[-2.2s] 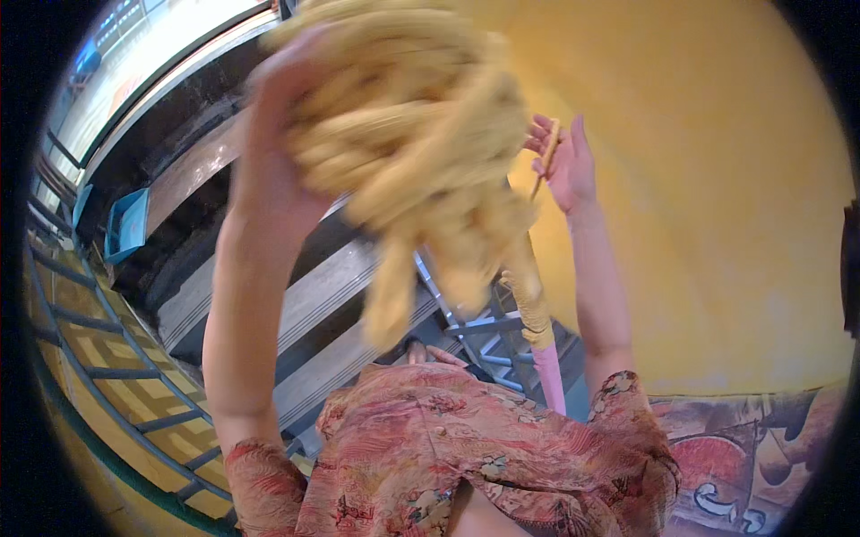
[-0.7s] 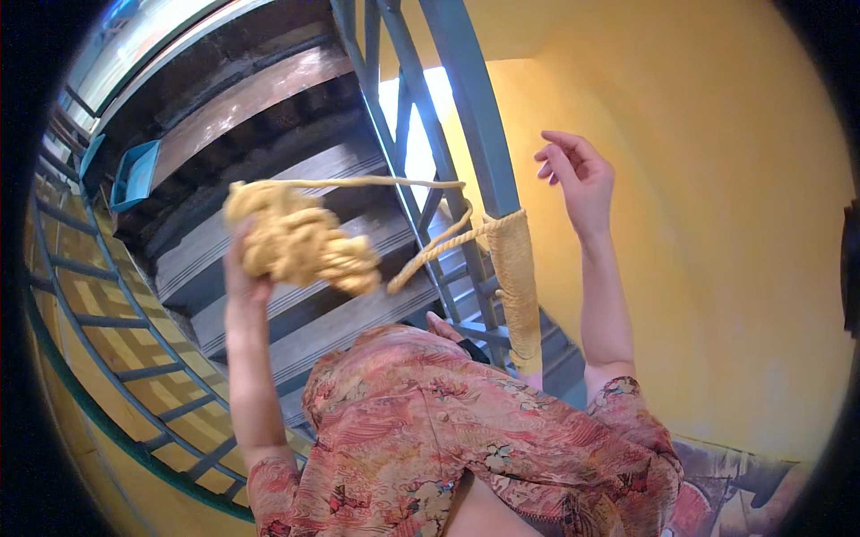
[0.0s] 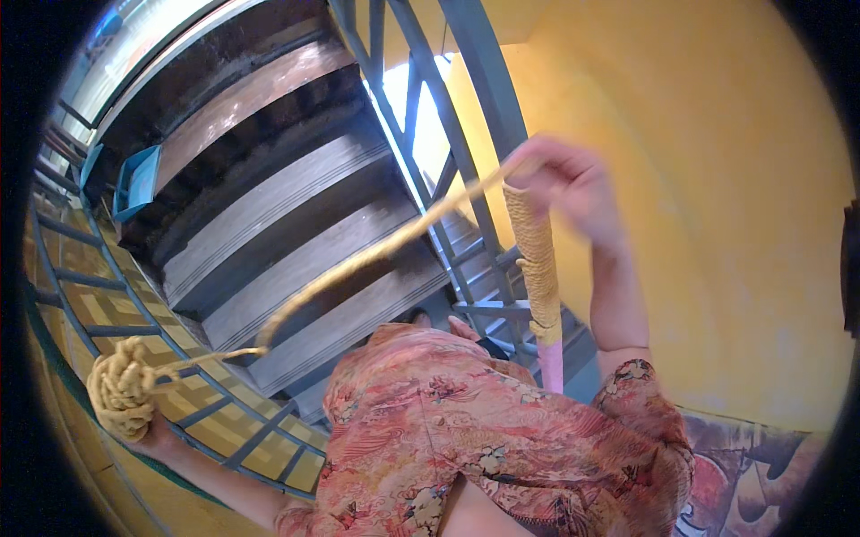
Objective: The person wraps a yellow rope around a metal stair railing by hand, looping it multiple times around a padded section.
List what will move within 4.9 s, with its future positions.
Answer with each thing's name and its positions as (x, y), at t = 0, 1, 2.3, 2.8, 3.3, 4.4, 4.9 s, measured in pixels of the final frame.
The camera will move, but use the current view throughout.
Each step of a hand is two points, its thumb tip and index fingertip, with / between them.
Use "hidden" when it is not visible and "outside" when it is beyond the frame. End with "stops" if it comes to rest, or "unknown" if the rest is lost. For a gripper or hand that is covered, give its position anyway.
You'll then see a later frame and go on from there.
yellow rope bundle: (124, 389) (567, 146) (334, 229) (99, 381) (163, 319) (736, 157) (532, 120)
left hand: (105, 395)/(102, 359) (589, 92)/(586, 81) (297, 219)/(313, 190) (80, 381)/(76, 333) (138, 338)/(142, 306) (396, 135)/(414, 117) (446, 150)/(422, 135)
right hand: (522, 170)/(511, 167) (661, 171)/(592, 114) (561, 149)/(553, 145) (472, 266)/(476, 261) (566, 200)/(575, 206) (742, 205)/(730, 172) (518, 146)/(540, 102)

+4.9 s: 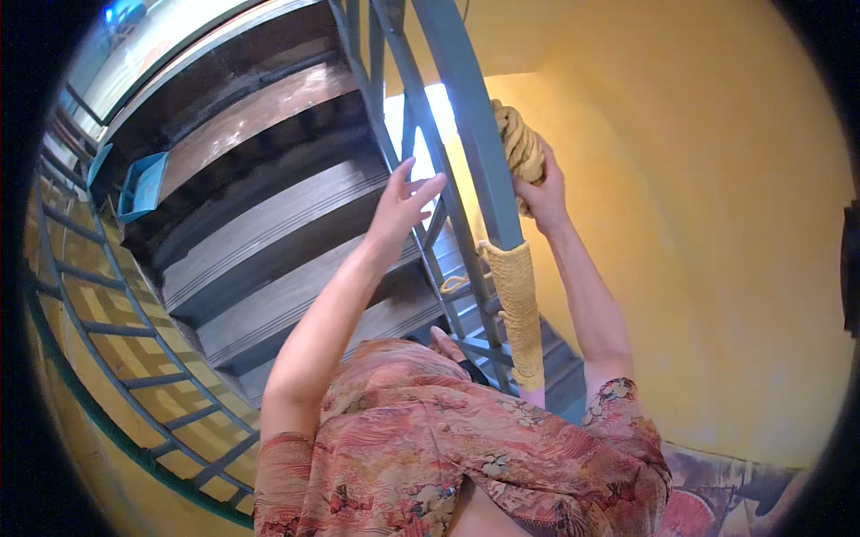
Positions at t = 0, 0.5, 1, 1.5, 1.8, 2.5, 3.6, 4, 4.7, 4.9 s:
yellow rope bundle: (519, 148) (383, 221) (195, 262) (103, 367) (104, 375) (259, 324) (725, 137) (435, 194) (165, 282) (133, 344)
left hand: (438, 174)/(416, 159) (367, 207)/(386, 187) (182, 296)/(179, 251) (93, 377)/(94, 351) (104, 363)/(111, 334) (233, 295)/(261, 283) (445, 282)/(443, 256) (446, 203)/(428, 191) (128, 296)/(144, 269) (108, 353)/(120, 332)
right hand: (505, 172)/(527, 130) (543, 157)/(529, 146) (372, 293)/(369, 277) (537, 230)/(535, 226) (730, 124)/(708, 122) (506, 184)/(500, 170) (687, 147)/(735, 135) (477, 190)/(471, 172) (511, 228)/(508, 222) (626, 180)/(617, 173)

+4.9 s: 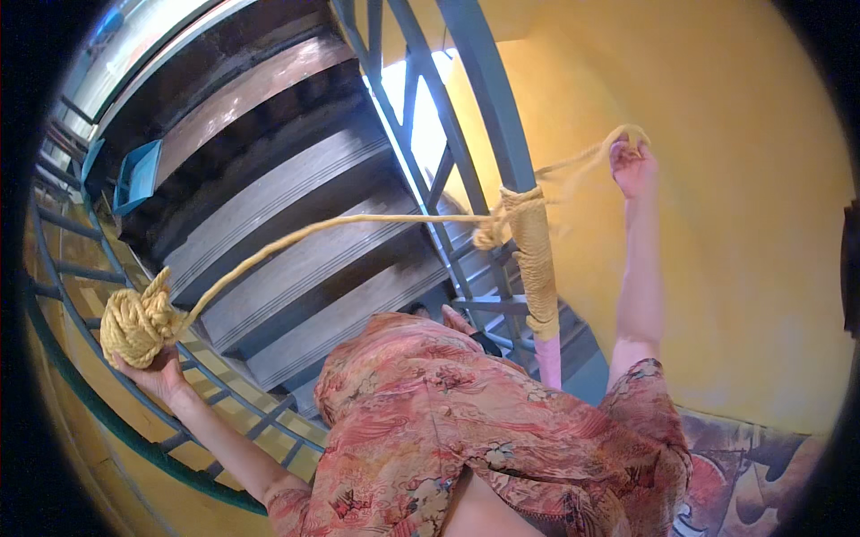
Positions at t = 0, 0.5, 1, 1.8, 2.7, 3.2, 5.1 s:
yellow rope bundle: (138, 325) (108, 404) (94, 408) (100, 369) (284, 268) (345, 258) (446, 221)
left hand: (115, 347)/(125, 324) (102, 428)/(103, 412) (83, 429)/(84, 411) (93, 388)/(98, 371) (229, 269)/(275, 237) (325, 251)/(353, 232) (444, 235)/(434, 184)
right hand: (634, 134)/(625, 127) (528, 219)/(524, 194) (488, 301)/(490, 288) (488, 213)/(487, 206) (473, 250)/(469, 249) (410, 349)/(420, 314) (491, 174)/(469, 190)

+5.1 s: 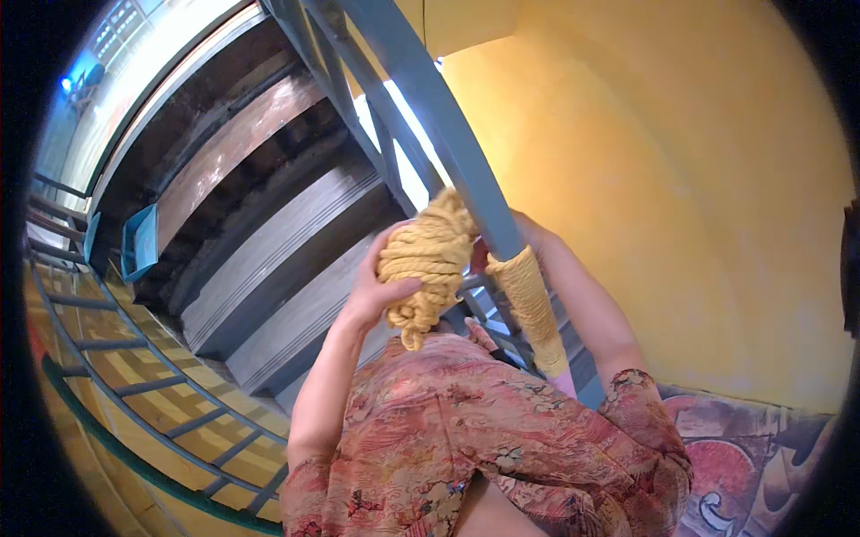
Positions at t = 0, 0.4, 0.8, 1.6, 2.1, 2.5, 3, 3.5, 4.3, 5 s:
yellow rope bundle: (427, 266) (277, 305) (109, 395) (138, 403) (260, 269) (313, 168) (506, 155) (558, 160) (391, 278) (197, 329)
left hand: (424, 284)/(412, 224) (276, 345)/(247, 270) (125, 401)/(104, 401) (145, 379)/(143, 354) (245, 338)/(208, 244) (295, 331)/(217, 128) (533, 188)/(503, 73) (546, 203)/(508, 93) (352, 246)/(393, 231) (174, 341)/(195, 304)
right hand: (475, 200)/(457, 217) (572, 190)/(557, 180) (434, 311)/(438, 305) (733, 120)/(720, 113) (515, 224)/(529, 194) (611, 157)/(612, 153) (549, 163)/(529, 151) (608, 179)/(568, 119) (524, 214)/(510, 216) (334, 367)/(312, 322)

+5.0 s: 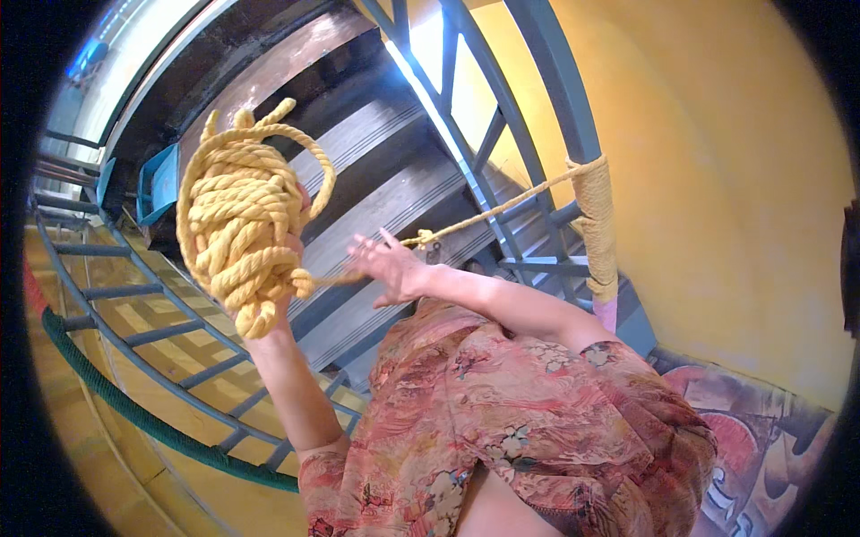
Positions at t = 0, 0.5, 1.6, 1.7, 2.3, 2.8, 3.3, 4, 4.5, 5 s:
yellow rope bundle: (242, 226) (257, 247) (407, 188) (396, 188) (377, 212) (403, 199) (387, 215) (275, 246) (312, 209) (338, 269)
left hand: (211, 240)/(242, 198) (201, 242)/(217, 192) (359, 190)/(407, 136) (345, 194)/(397, 140) (344, 217)/(372, 176) (376, 196)/(396, 159) (342, 212)/(368, 184) (235, 268)/(254, 226) (253, 227)/(288, 184) (273, 276)/(323, 215)
right hand: (379, 289)/(359, 239) (507, 259)/(513, 256) unknown

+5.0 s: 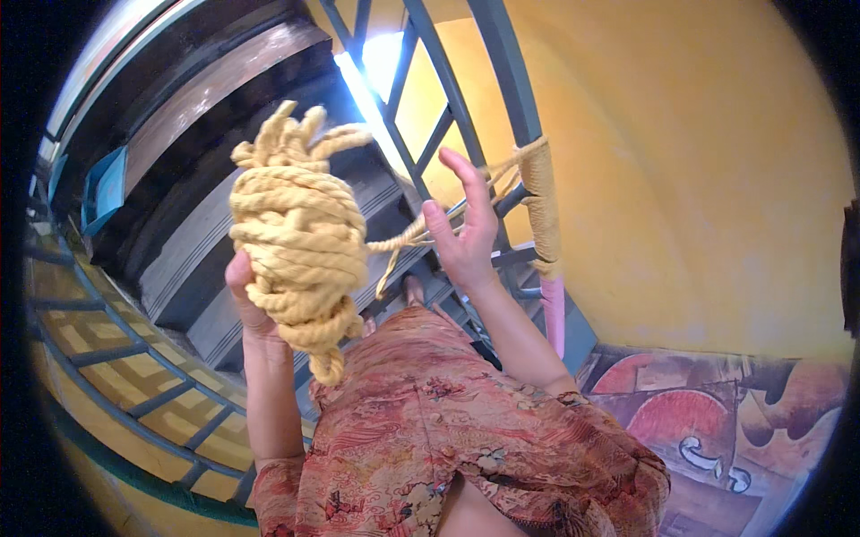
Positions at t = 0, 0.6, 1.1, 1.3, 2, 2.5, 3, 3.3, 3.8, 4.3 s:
yellow rope bundle: (298, 244) (325, 217) (565, 116) (600, 84) (467, 111) (330, 145) (282, 247) (439, 191) (591, 89) (467, 116)
left hand: (234, 245)/(283, 195) (348, 225)/(296, 185) (475, 160)/(462, 120) (465, 139)/(453, 122) (481, 102)/(466, 102) (313, 126)/(311, 111) (293, 262)/(248, 231) (346, 189)/(357, 168) (483, 105)/(480, 104) (474, 104)/(472, 109)
right hand: (419, 210)/(445, 157) (377, 234)/(386, 202) (569, 149)/(581, 115) (599, 94)/(601, 86) (514, 105)/(500, 120) (438, 200)/(442, 140) (358, 244)/(326, 216) (463, 211)/(432, 186) (588, 102)/(597, 95) (544, 111)/(534, 125)

